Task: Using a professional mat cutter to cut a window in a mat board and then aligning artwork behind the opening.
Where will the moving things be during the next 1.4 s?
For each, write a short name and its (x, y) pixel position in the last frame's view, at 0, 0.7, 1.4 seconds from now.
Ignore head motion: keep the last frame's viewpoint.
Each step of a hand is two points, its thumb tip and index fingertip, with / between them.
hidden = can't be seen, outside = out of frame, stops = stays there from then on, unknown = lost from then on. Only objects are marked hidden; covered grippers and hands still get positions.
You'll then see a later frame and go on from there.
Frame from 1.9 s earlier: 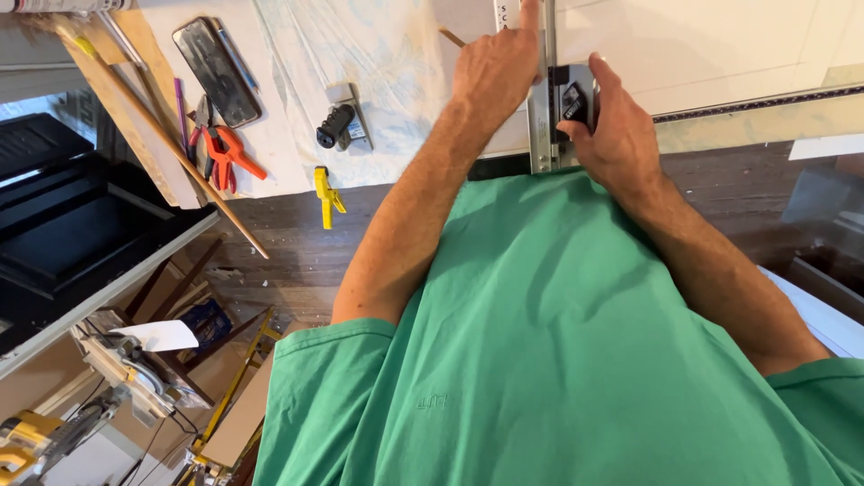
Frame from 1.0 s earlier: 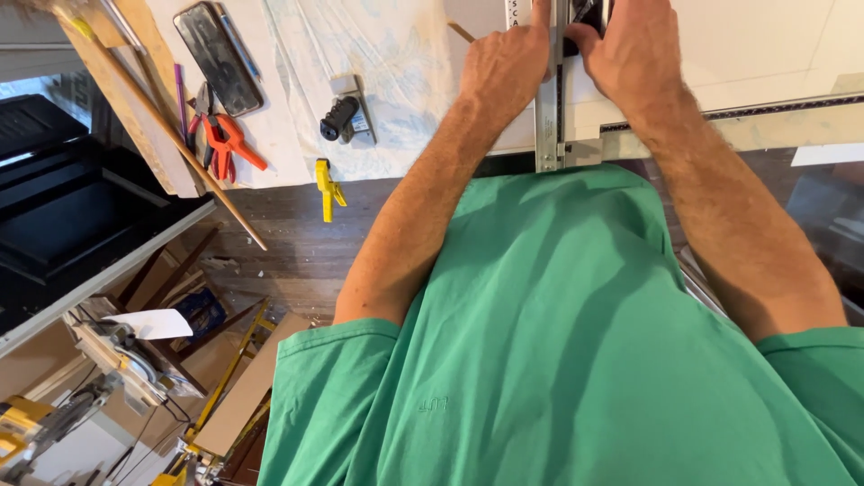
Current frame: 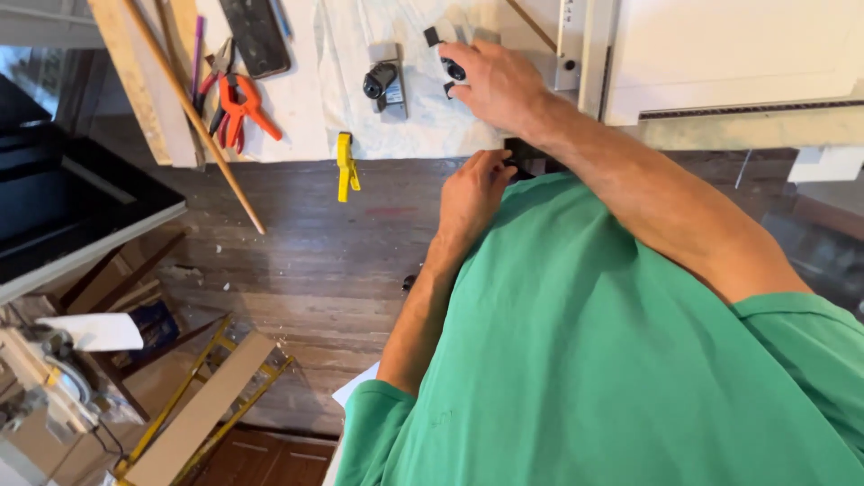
black and silver bevel cutter head: (454, 65) (528, 50) (528, 50)
hinged metal guide rail: (594, 57) (601, 27) (491, 10)
white window mat board: (743, 92) (712, 91) (669, 102)
left hand: (511, 171)/(506, 154) (571, 84)/(562, 84) (500, 91)/(469, 76)
right hand: (453, 90)/(442, 48) outside outside

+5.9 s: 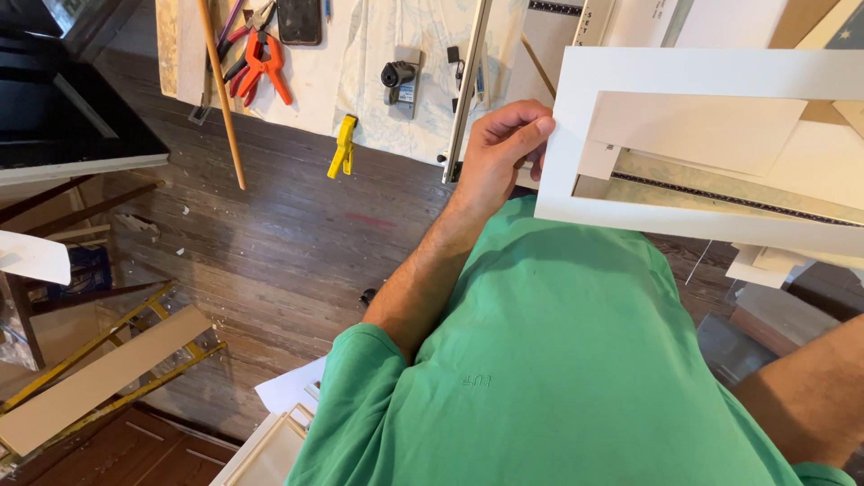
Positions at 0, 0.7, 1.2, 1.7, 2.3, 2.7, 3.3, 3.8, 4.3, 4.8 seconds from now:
white window mat board: (715, 224) (708, 220) (742, 219) outside outside outside outside outside outside outside
blue art print of dancers: hidden hidden hidden outside outside outside outside (839, 109) (801, 172) outside
left hand: (547, 124)/(552, 130) (548, 125)/(553, 131) (618, 112)/(621, 101) (839, 22)/outside (820, 18)/outside (826, 19)/outside (807, 19)/(791, 34) (840, 124)/(818, 93) (783, 171)/(787, 136) (734, 178)/(729, 132)

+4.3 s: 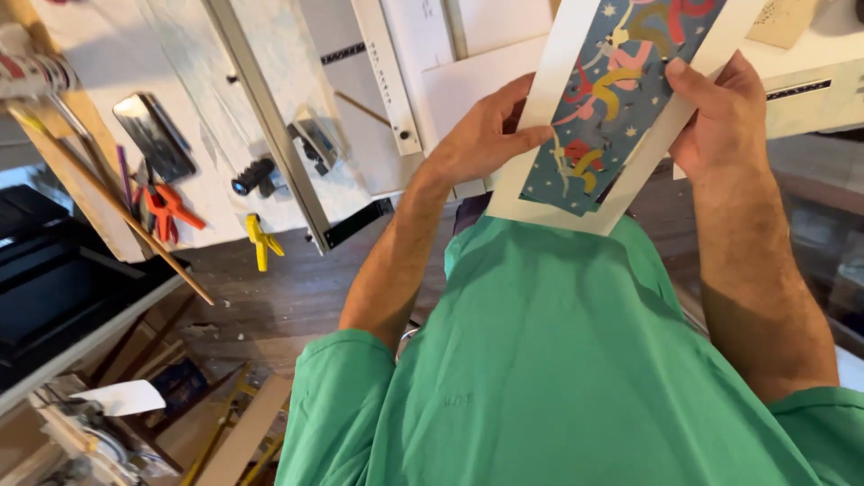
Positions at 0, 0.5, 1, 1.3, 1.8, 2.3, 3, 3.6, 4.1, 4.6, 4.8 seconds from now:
white window mat board: (675, 119) (678, 135) (682, 203) (670, 199) (673, 203) (672, 201) (673, 197) (665, 196) (657, 206) stops
blue art print of dancers: (618, 92) (682, 28) (678, 117) (666, 118) (669, 122) (671, 126) (668, 120) (657, 116) (640, 128) stops
left hand: (552, 132)/(561, 83) (519, 154)/(499, 110) (528, 176)/(503, 130) (526, 168)/(511, 140) (530, 170)/(499, 122) (514, 171)/(498, 140) (478, 155)/(476, 139) (471, 153)/(471, 135) (467, 157)/(476, 141) (464, 158)/(470, 139) (463, 160)/(467, 138)
right hand: (680, 64)/(681, 41) (713, 72)/(720, 74) outside outside/(845, 24) outside/(848, 5) (863, 69)/(845, 16) outside/(830, 42) (856, 80)/(861, 37) (843, 92)/(852, 28) (845, 102)/(842, 39) (851, 101)/(847, 40)

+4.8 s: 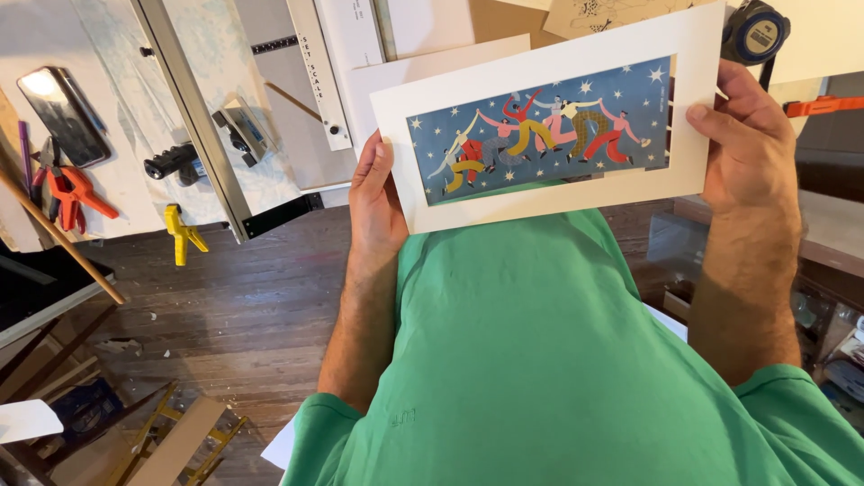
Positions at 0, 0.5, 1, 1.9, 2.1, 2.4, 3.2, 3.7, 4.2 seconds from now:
white window mat board: (553, 198) (554, 198) (555, 199) (555, 198) (558, 200) (572, 194) (574, 189) (586, 163) (586, 162)
blue art print of dancers: (543, 128) (544, 131) (538, 130) (546, 132) (549, 130) (568, 127) (572, 121) (592, 94) (594, 94)
left hand: (382, 147)/(388, 127) (383, 147)/(387, 127) (382, 148)/(387, 128) (383, 149)/(387, 132) (388, 149)/(389, 133) (396, 143)/(405, 123) (396, 140)/(405, 118) (417, 116)/(427, 93) (418, 125)/(431, 93)
right hand: (694, 109)/(692, 61) (689, 106)/(682, 62) (693, 108)/(687, 61) (692, 104)/(686, 64) (696, 106)/(697, 62) (711, 99)/(706, 53) (717, 89)/(713, 66) (740, 71)/(731, 67) (758, 89)/(741, 67)

